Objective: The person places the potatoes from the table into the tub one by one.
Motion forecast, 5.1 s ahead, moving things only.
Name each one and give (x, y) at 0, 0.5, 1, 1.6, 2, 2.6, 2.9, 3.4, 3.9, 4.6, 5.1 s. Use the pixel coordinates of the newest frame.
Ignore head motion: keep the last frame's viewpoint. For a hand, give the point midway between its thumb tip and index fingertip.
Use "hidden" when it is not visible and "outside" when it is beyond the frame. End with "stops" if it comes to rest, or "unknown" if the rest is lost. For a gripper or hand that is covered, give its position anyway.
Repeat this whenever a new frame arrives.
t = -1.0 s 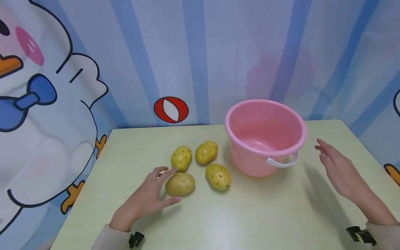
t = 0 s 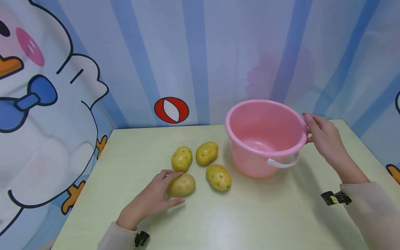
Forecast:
smooth tan potato: (181, 185) (182, 185) (182, 185) (182, 182) (182, 177) (183, 175) (183, 173) (186, 162) (202, 142) (213, 132) (222, 125)
left hand: (185, 181) (185, 180) (186, 180) (185, 177) (185, 172) (186, 170) (186, 168) (190, 159) (204, 141) (214, 131) (223, 125)
right hand: (296, 117) (291, 113) stops

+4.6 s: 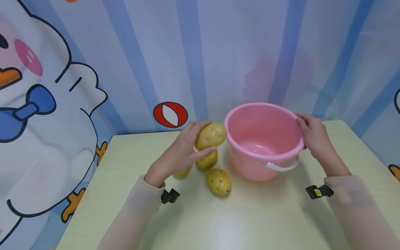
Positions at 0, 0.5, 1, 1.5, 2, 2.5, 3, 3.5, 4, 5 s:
smooth tan potato: (211, 136) (220, 130) (232, 124) (244, 123) (254, 125) hidden hidden hidden hidden hidden
left hand: (212, 135) (221, 129) (231, 123) (242, 122) (251, 123) (252, 128) (248, 126) (240, 124) (231, 123) (212, 128)

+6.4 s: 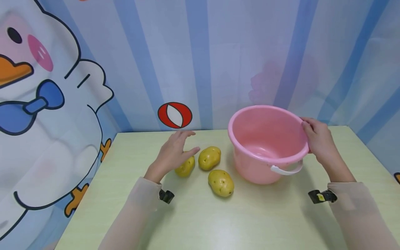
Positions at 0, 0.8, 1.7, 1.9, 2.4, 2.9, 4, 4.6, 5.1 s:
yellow spotted potato: (185, 167) (185, 167) (187, 163) (187, 162) (187, 161) (187, 161) (186, 159) (185, 155) (185, 152)
left hand: (197, 140) (191, 148) (191, 154) (190, 155) (191, 156) (191, 157) (189, 154) (188, 151) (189, 148)

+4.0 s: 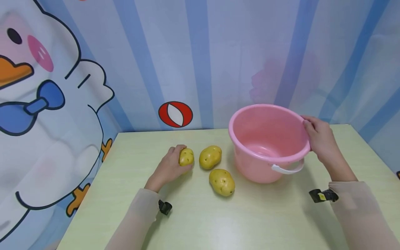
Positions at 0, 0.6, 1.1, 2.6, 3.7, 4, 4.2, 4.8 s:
yellow spotted potato: (186, 158) (184, 155) (185, 152) (196, 142) (206, 132) (208, 130) (211, 127) (225, 120)
left hand: (190, 153) (188, 150) (190, 148) (200, 139) (208, 130) (211, 128) (213, 126) (227, 119)

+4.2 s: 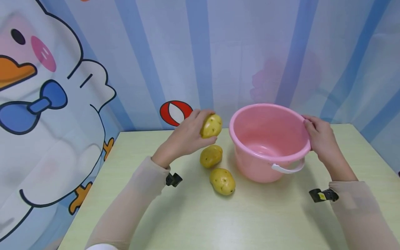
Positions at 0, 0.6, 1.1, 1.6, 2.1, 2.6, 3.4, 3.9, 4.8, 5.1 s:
yellow spotted potato: (211, 126) (226, 119) (239, 115) (250, 113) (259, 116) (263, 150) stops
left hand: (214, 125) (228, 119) (240, 115) (251, 114) (259, 115) (254, 116) (242, 115) (234, 113) (222, 114) (220, 117)

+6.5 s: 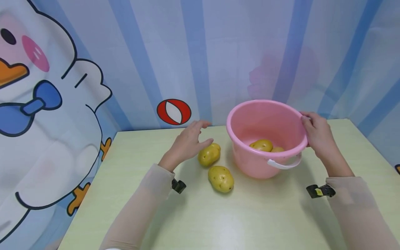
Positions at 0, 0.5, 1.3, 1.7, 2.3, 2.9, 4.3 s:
left hand: (211, 132) (209, 136) (207, 144) (208, 147) (209, 148) (209, 150) unknown

